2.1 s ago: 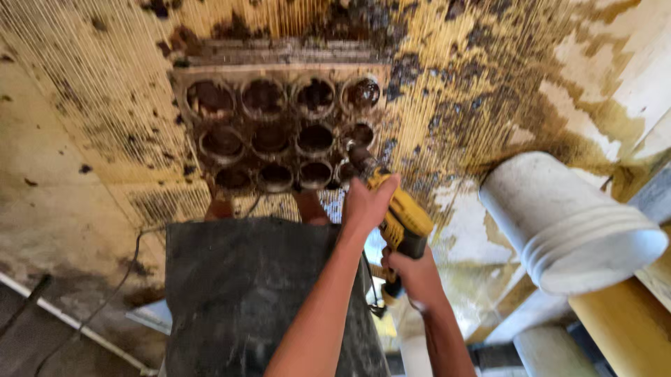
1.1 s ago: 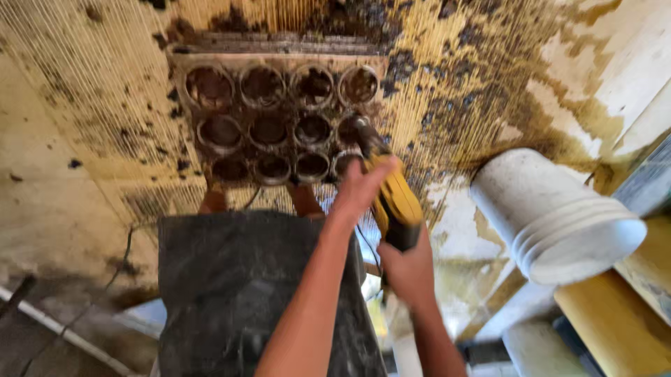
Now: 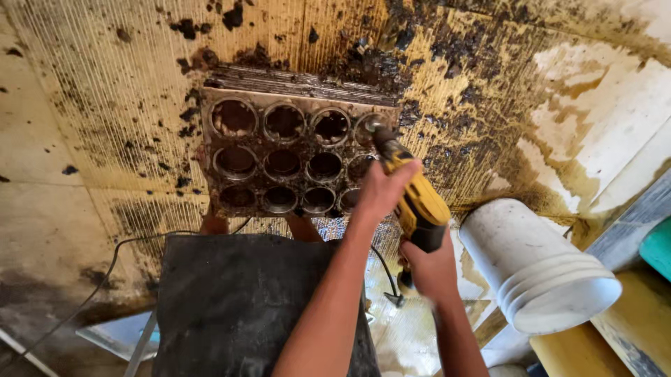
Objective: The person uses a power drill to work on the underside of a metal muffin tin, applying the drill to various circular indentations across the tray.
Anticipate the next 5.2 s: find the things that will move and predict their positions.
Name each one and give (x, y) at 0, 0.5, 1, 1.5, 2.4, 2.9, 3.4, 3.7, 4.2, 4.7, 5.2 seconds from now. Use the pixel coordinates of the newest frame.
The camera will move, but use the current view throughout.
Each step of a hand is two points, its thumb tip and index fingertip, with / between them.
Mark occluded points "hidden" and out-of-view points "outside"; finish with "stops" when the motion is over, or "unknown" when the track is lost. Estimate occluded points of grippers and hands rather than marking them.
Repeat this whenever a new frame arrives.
yellow and black power drill: (416, 199) (415, 196) (420, 194) (419, 182) (442, 161) (434, 173) (421, 164) (451, 181) (479, 193) (470, 170) (473, 163)
left hand: (415, 164)/(401, 172) (415, 160)/(399, 168) (419, 155)/(416, 164) (407, 149)/(385, 157) (425, 123)/(427, 141) (413, 140)/(420, 148) (389, 137)/(390, 141) (417, 153)/(433, 139) (441, 157)/(455, 139) (440, 134)/(462, 127) (436, 141)/(439, 125)
right hand: (398, 243)/(406, 225) (400, 241)/(406, 220) (402, 246)/(412, 216) (416, 226)/(421, 200) (425, 189)/(429, 166) (430, 206)/(445, 166) (434, 210)/(426, 142) (454, 224)/(442, 156) (476, 245)/(460, 170) (463, 229)/(454, 161) (480, 219)/(466, 163)

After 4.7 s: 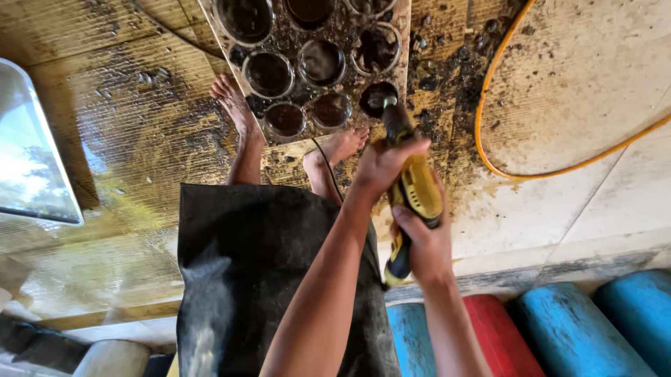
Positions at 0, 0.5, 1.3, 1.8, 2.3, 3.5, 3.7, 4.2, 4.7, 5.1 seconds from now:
yellow and black power drill: (415, 184) (418, 182) (417, 190) (415, 185) (422, 178) (436, 186) (435, 153) (433, 163) (441, 167) (436, 172)
left hand: (419, 147)/(418, 156) (408, 147)/(409, 140) (415, 149)/(414, 153) (417, 148)/(411, 154) (425, 137)/(414, 150) (452, 149)/(445, 143) (438, 107)/(431, 115) (446, 123)/(436, 135) (452, 124)/(440, 128) (445, 138)/(439, 137)
right hand: (399, 214)/(422, 171) (411, 217)/(414, 178) (404, 219)/(423, 171) (410, 211)/(410, 190) (411, 207)/(407, 187) (433, 214)/(426, 175) (427, 182)/(445, 137) (425, 185)/(430, 161) (423, 191)/(438, 151) (429, 189)/(426, 174)

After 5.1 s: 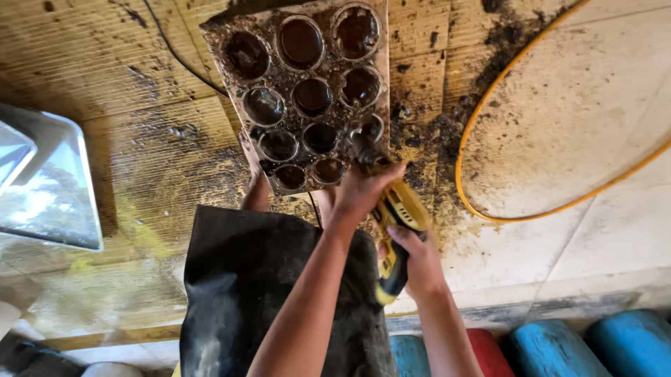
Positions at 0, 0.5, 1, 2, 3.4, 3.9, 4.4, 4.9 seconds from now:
yellow and black power drill: (399, 206) (395, 202) (398, 200) (408, 191) (402, 188) (403, 183) (425, 192) (422, 148)
left hand: (407, 175)/(404, 172) (391, 172)/(390, 168) (407, 164)/(396, 178) (423, 155)/(405, 135) (417, 157)/(406, 163) (415, 143)/(402, 145) (429, 140)/(406, 137) (427, 107)/(412, 121)
right hand: (388, 224)/(389, 208) (385, 233)/(405, 189) (396, 224)/(392, 203) (385, 211)/(409, 174) (395, 203)/(392, 185) (399, 201)/(397, 181) (416, 212)/(417, 190) (407, 176)/(405, 152)

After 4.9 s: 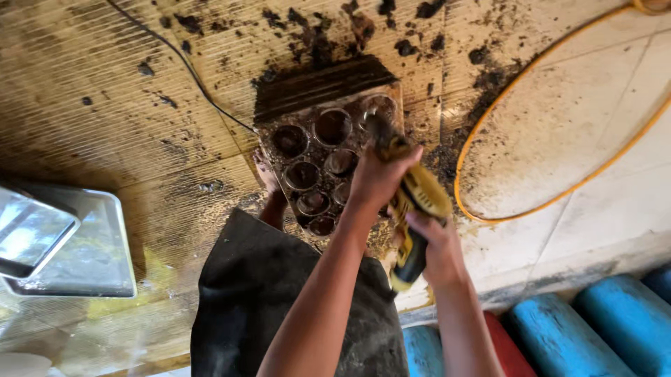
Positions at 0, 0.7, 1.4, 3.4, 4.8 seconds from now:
yellow and black power drill: (417, 191) (427, 192) (432, 174) hidden (352, 170)
left hand: (417, 153)/(403, 163) (439, 154)/(425, 145) (441, 137)/(421, 142) unknown
right hand: (408, 221)/(403, 197) (417, 202)/(414, 190) (424, 196)/(418, 181) (366, 52)/(359, 55) (339, 199)/(356, 166)

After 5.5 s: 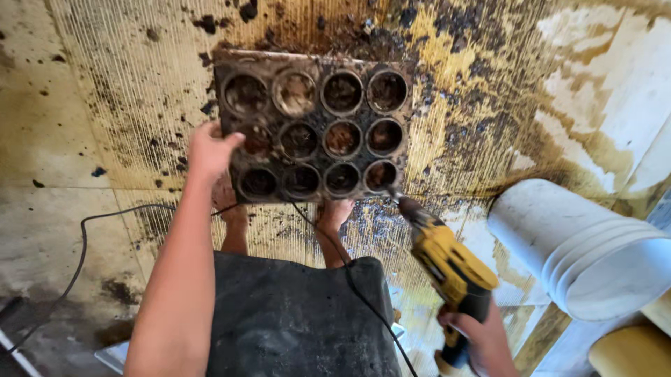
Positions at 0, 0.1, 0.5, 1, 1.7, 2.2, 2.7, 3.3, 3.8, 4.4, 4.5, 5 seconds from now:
yellow and black power drill: (451, 262) (430, 254) (406, 241) (411, 251) (412, 252) (412, 264) (413, 251) (387, 258) (384, 258) (347, 264) (349, 257) (344, 256)
dark crusted twelve-cup muffin tin: (317, 128) (317, 133) (330, 148) stops
left hand: (245, 143)/(240, 135) (234, 131)/(222, 120) (321, 183)/(305, 189) (412, 222)/(409, 227) (413, 224)/(402, 231) (416, 238)/(396, 243) (420, 225)/(388, 224) (386, 225)/(357, 203) (386, 227)/(350, 223) (347, 242)/(348, 238) (344, 228)/(347, 228) (343, 233)/(346, 234)
right hand: (453, 318)/(455, 292) (433, 305)/(440, 281) (409, 291)/(425, 241) (402, 291)/(428, 245) (404, 296)/(412, 270) (396, 300)/(405, 280) (396, 287)/(411, 267) (374, 300)/(391, 262) (372, 301)/(391, 257) (346, 316)/(364, 260) (340, 306)/(368, 254) (339, 306)/(357, 250)

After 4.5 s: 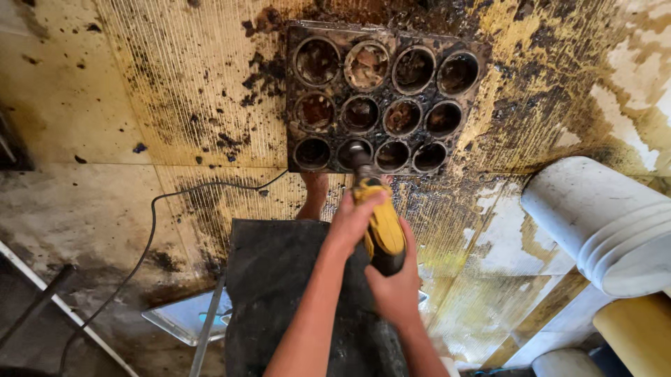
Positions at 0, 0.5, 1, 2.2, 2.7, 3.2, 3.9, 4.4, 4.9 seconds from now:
yellow and black power drill: (381, 220) (375, 219) (384, 216) (342, 212) (353, 186) (340, 190) (333, 178) (327, 177) (366, 211)
left hand: (377, 189)/(378, 189) (375, 194)/(377, 195) (386, 187)/(384, 189) (337, 187)/(336, 188) (346, 160)/(343, 159) (346, 155)/(350, 156) (335, 153)/(340, 157) (321, 154)/(327, 163) (359, 168)/(364, 182)
right hand: (370, 268)/(402, 218) (369, 268)/(390, 213) (374, 263)/(394, 213) (335, 261)/(362, 208) (345, 236)/(377, 180) (328, 242)/(359, 185) (326, 229)/(352, 171) (312, 216)/(357, 170) (349, 259)/(373, 206)

